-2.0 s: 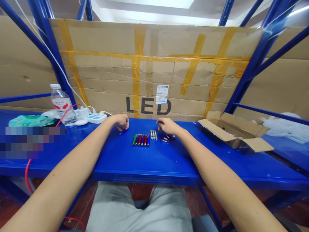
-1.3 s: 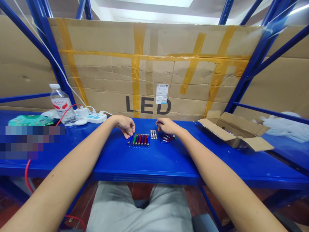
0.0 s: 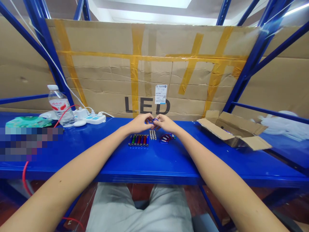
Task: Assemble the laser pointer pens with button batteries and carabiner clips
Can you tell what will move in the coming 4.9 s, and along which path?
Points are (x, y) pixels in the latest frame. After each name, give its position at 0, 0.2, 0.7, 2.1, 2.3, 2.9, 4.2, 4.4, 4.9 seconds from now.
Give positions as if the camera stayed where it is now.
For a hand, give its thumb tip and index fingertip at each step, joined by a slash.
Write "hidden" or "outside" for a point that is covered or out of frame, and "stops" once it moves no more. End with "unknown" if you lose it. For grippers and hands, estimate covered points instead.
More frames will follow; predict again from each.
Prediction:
dark carabiner clip: (155, 121) (155, 120) (153, 116) (154, 117) (154, 117) (178, 126) (176, 135) stops
left hand: (152, 124)/(154, 121) (154, 123)/(155, 122) (153, 117)/(151, 116) (152, 119)/(153, 118) (153, 120)/(154, 119) (139, 120)/(139, 118) (133, 133)/(132, 133) stops
right hand: (153, 121)/(155, 121) (153, 121)/(155, 122) (153, 120)/(150, 111) (154, 119)/(150, 117) (154, 120)/(151, 116) (178, 128)/(177, 129) (181, 137)/(179, 136) (181, 136)/(180, 136) (178, 130)/(177, 130)

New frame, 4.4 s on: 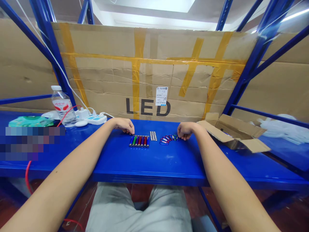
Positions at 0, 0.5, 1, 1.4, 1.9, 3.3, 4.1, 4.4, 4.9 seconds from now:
blue laser pointer pen: (148, 141) (148, 141) (148, 141) (148, 141) (148, 141) (148, 141) (170, 121) (166, 124) (164, 126)
left hand: (134, 134)/(132, 134) (133, 135)/(132, 136) (135, 126)/(131, 127) (133, 128)/(132, 128) (133, 128)/(132, 128) (149, 136)/(147, 137) (150, 130)/(153, 132) (147, 131)/(155, 133) (147, 132)/(155, 134)
right hand: (181, 138)/(180, 137) (178, 131)/(177, 131) (172, 123)/(173, 125) (180, 131)/(180, 132) (178, 131)/(179, 131) (151, 142)/(148, 143) (172, 126)/(171, 124) (167, 128)/(166, 126) (166, 129)/(164, 127)

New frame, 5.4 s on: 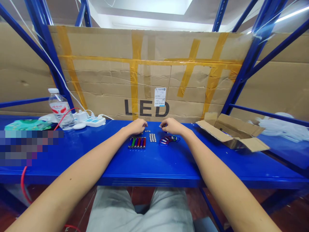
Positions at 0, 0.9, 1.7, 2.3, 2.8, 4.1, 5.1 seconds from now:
left hand: (143, 128)/(147, 128) (138, 130)/(136, 130) (151, 123)/(155, 122) (146, 131)/(148, 131) (146, 132)/(146, 132) (148, 131)/(149, 132) (144, 128)/(144, 129)
right hand: (164, 129)/(160, 129) (160, 130)/(158, 129) (156, 127)/(155, 125) (160, 129)/(156, 129) (160, 130)/(156, 129) (161, 129)/(157, 128) (159, 127)/(155, 127)

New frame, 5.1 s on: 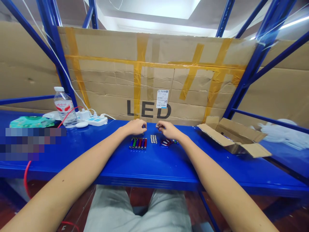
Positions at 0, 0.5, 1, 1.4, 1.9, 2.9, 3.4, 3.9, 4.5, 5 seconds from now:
left hand: (145, 129)/(145, 130) (149, 123)/(150, 124) (152, 122)/(153, 124) (153, 124)/(154, 126) stops

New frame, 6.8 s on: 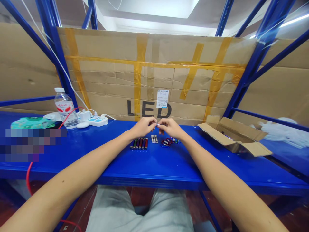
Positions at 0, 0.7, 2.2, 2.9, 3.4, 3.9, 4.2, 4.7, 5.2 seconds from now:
blue laser pointer pen: (159, 126) (161, 127) (154, 120) (144, 119) (144, 117) (148, 119) (148, 121) (152, 122) (153, 122)
blue carabiner clip: (165, 144) (165, 144) (165, 144) (162, 147) (165, 123) (162, 122) stops
left hand: (156, 125)/(156, 126) (157, 126)/(159, 127) (155, 127)/(154, 113) (147, 125)/(144, 114) (149, 121)/(145, 112) (148, 122)/(151, 117) (152, 120)/(152, 121) (155, 123)/(156, 123) (157, 123)/(159, 124)
right hand: (157, 126)/(158, 128) (157, 125)/(159, 130) (159, 120)/(160, 122) (163, 151)/(164, 149) (162, 121)/(164, 120) (159, 125)/(159, 121) (157, 123)/(157, 121) (156, 122)/(155, 120) (160, 121)/(157, 120)

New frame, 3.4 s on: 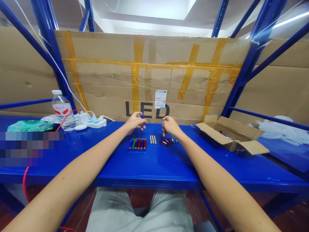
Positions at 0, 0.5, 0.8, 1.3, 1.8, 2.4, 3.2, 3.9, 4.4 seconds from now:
blue laser pointer pen: (142, 118) (146, 120) (146, 122) (151, 123) (151, 123) (151, 124) (149, 121) (152, 122) (154, 126)
blue carabiner clip: (163, 123) (160, 122) (158, 121) (157, 122) (158, 121) (158, 123) (157, 124) (156, 128) (159, 131)
left hand: (148, 121)/(143, 113) (147, 123)/(149, 117) (150, 121)/(151, 122) (154, 123)/(155, 124) (156, 124)/(157, 125) (156, 125)/(157, 122) (151, 121)/(150, 117) (152, 118)/(154, 119) (137, 109)/(148, 116)
right hand: (161, 121)/(162, 121) (158, 125)/(157, 122) (156, 123)/(156, 121) (155, 123)/(154, 121) (159, 122)/(156, 120) (156, 123)/(156, 121) (156, 124)/(156, 121) (151, 126)/(152, 128) (156, 126)/(156, 129)

